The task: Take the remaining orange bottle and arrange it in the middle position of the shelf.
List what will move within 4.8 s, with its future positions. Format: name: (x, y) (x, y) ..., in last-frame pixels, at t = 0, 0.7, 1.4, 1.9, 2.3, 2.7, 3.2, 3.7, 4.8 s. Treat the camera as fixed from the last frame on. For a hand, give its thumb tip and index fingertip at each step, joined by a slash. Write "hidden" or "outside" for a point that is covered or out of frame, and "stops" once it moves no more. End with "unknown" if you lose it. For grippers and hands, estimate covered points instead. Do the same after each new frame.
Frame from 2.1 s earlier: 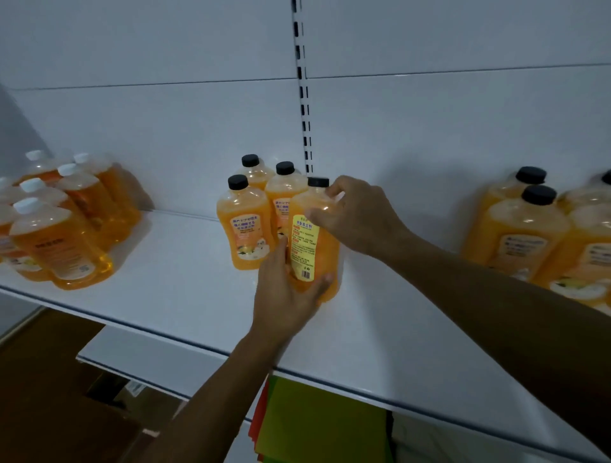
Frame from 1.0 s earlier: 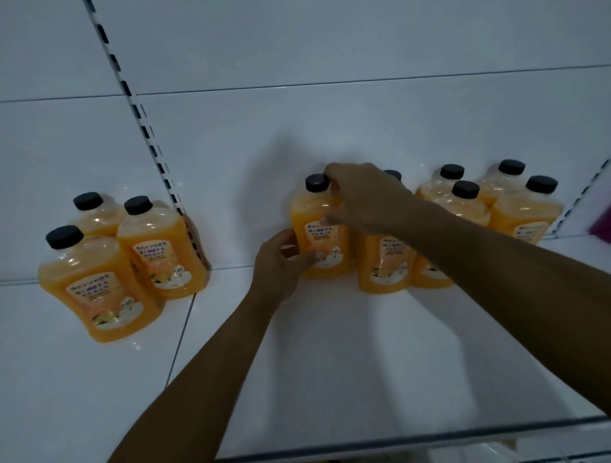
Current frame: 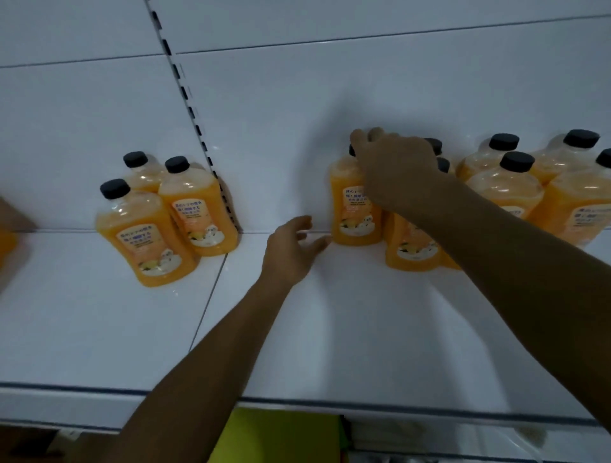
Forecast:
orange bottle with black cap: (356, 199) (360, 161) stops
orange bottle with black cap: (143, 236) (141, 235) (264, 220) (350, 217) (353, 218) (343, 219) stops
orange bottle with black cap: (199, 208) (199, 208) (199, 208) (199, 208) (199, 208) (199, 208) (187, 209) (260, 208) (279, 178)
orange bottle with black cap: (142, 177) (142, 177) (142, 177) (142, 177) (142, 177) (142, 177) (142, 177) (142, 177) (146, 201)
left hand: (328, 235)/(311, 217) (158, 267)/(125, 252) (269, 249)/(265, 238) (341, 245)/(339, 229) (345, 246)/(339, 232) (325, 248)/(310, 229) (208, 242)/(181, 224) (266, 231)/(254, 217) (187, 236)/(166, 231)
right hand: (373, 174)/(364, 135) (138, 228)/(136, 179) (254, 214)/(249, 143) (343, 198)/(350, 149) (347, 199)/(354, 149) (325, 212)/(342, 149) (187, 203)/(188, 148) (265, 191)/(255, 152) (182, 196)/(173, 154)

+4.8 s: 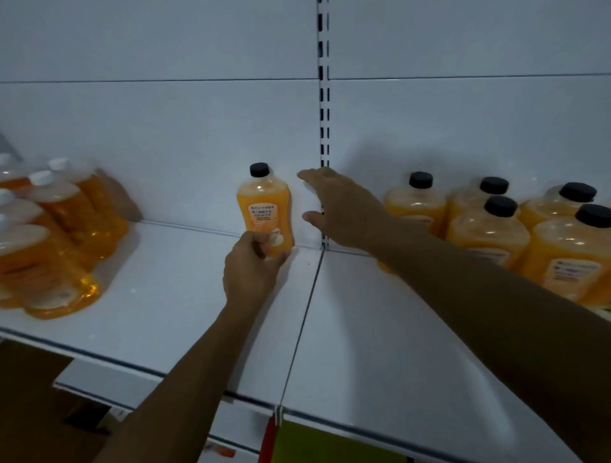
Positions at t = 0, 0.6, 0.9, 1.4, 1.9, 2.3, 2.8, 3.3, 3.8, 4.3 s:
orange bottle with black cap: (264, 210) (270, 223) (325, 244) (401, 245) (407, 251) (403, 246) stops
orange bottle with white cap: (40, 267) (40, 267) (40, 267) (40, 267) (40, 267) (40, 267) (40, 267) (36, 267) (137, 260) (226, 229)
left hand: (289, 247)/(269, 239) (275, 252)/(261, 235) (321, 266)/(311, 254) (389, 267)/(378, 252) (394, 278)/(370, 256) (291, 318)/(272, 298) (59, 324)/(49, 307) (41, 298)/(29, 276) (139, 290)/(119, 272) (223, 255)/(218, 228)
right hand: (302, 210)/(300, 169) (273, 219)/(281, 188) (323, 224)/(323, 181) (408, 223)/(410, 180) (412, 234)/(417, 179) (281, 279)/(282, 219) (43, 296)/(47, 229) (10, 268)/(17, 220) (105, 253)/(135, 212) (217, 220)/(227, 183)

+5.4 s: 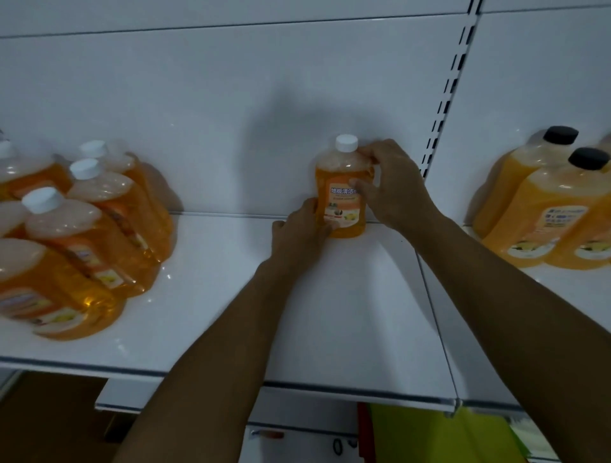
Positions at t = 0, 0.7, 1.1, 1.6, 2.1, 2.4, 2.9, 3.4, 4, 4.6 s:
orange bottle with white cap: (343, 189) (333, 162) stops
orange bottle with white cap: (48, 291) (17, 287) (35, 291) (204, 247) (334, 211) (337, 209) (319, 217) stops
orange bottle with white cap: (88, 244) (88, 244) (88, 244) (88, 244) (88, 244) (88, 244) (88, 244) (72, 253) (151, 246) (258, 188)
left hand: (334, 219)/(322, 205) (59, 305)/(60, 322) (89, 310)/(32, 295) (230, 277)/(194, 260) (343, 240)/(319, 215) (344, 237)/(318, 215) (322, 250)/(288, 217) (106, 290)/(75, 292) (170, 277)/(140, 259) (276, 213)/(254, 191)
right hand: (352, 181)/(359, 154) (12, 269)/(11, 221) (8, 292)/outside (195, 228)/(195, 185) (342, 196)/(343, 162) (341, 199)/(346, 166) (300, 187)/(323, 121) (50, 256)/(61, 193) (138, 225)/(145, 190) (270, 154)/(246, 122)

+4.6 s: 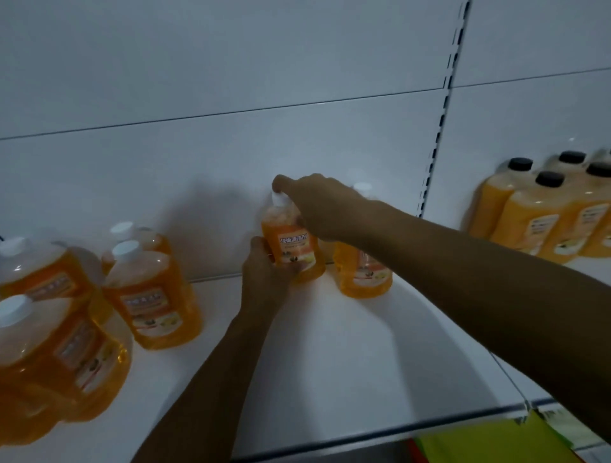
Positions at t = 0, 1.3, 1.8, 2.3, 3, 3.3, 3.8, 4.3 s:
orange bottle with white cap: (291, 241) (292, 215) stops
orange bottle with white cap: (153, 296) (153, 296) (146, 297) (275, 259) (301, 260) (278, 266) stops
orange bottle with white cap: (138, 250) (138, 250) (138, 250) (138, 250) (138, 250) (138, 250) (138, 250) (146, 278)
left hand: (306, 260)/(281, 244) (207, 325)/(191, 314) (183, 336)/(157, 316) (289, 286)/(275, 265) (307, 283)/(288, 266) (294, 294)/(269, 270) (186, 318)/(150, 297) (181, 316)/(146, 290)
right hand: (303, 208)/(278, 184) (181, 277)/(182, 234) (155, 287)/(160, 254) (280, 244)/(291, 220) (307, 242)/(292, 197) (289, 250)/(287, 193) (148, 269)/(150, 209) (155, 262)/(137, 220)

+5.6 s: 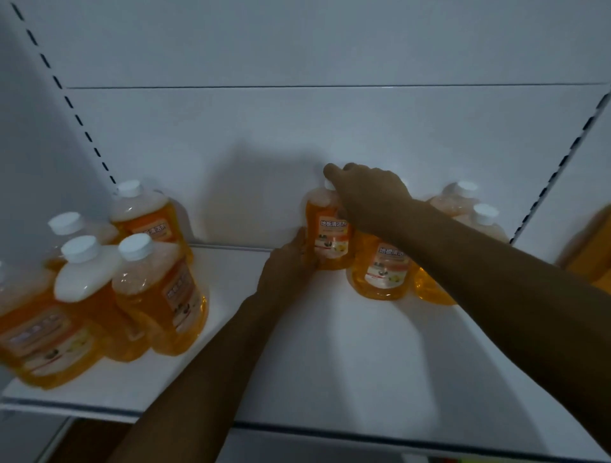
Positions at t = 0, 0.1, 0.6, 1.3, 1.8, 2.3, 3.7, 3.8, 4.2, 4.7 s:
orange bottle with white cap: (329, 225) (331, 229) (317, 198) stops
orange bottle with white cap: (162, 296) (162, 296) (162, 296) (243, 272) (326, 248) (323, 250) (297, 268) stops
foamy orange bottle with white cap: (100, 299) (100, 299) (100, 299) (100, 299) (100, 299) (100, 299) (103, 310) (124, 310) (197, 292) (251, 234)
left hand: (323, 251)/(307, 228) (315, 260)/(293, 230) (232, 317)/(231, 330) (243, 296)/(226, 273) (317, 268)/(307, 246) (317, 270)/(309, 251) (123, 349)/(97, 318) (134, 349)/(123, 322) (189, 314)/(167, 279) (254, 254)/(252, 230)
right hand: (344, 200)/(331, 166) (346, 206)/(333, 168) (180, 288)/(152, 221) (232, 266)/(226, 209) (323, 234)/(327, 187) (322, 236)/(323, 189) (89, 303)/(85, 236) (68, 301)/(85, 239) (173, 279)/(171, 219) (256, 224)/(241, 174)

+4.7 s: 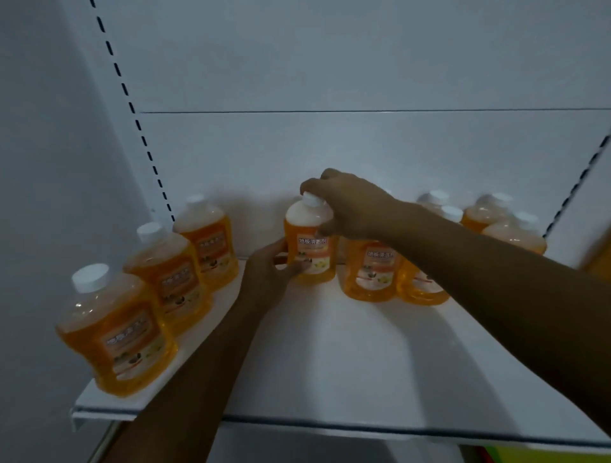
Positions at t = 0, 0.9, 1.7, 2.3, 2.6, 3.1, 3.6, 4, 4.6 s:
foamy orange bottle with white cap: (311, 241) (321, 236) (322, 198) (322, 198) (322, 198) (322, 198) (322, 198) (322, 198) hidden
orange bottle with white cap: (119, 331) (119, 331) (124, 327) (285, 266) (324, 252) (326, 253) (320, 260) stops
orange bottle with white cap: (170, 277) (170, 277) (170, 277) (170, 277) (170, 277) (170, 277) (170, 277) (156, 282) (266, 251)
left hand: (308, 261)/(303, 238) (303, 265)/(287, 247) (145, 361)/(93, 358) (279, 290)/(264, 289) (314, 272)/(301, 265) (315, 275)/(300, 267) (254, 296)/(243, 295) (176, 307)/(134, 293) (260, 275)/(256, 261)
right hand: (316, 231)/(302, 186) (330, 219)/(313, 183) (129, 324)/(107, 259) (286, 239)/(258, 194) (330, 232)/(312, 193) (335, 234)/(318, 199) (265, 244)/(253, 195) (166, 268)/(139, 206) (256, 238)/(254, 198)

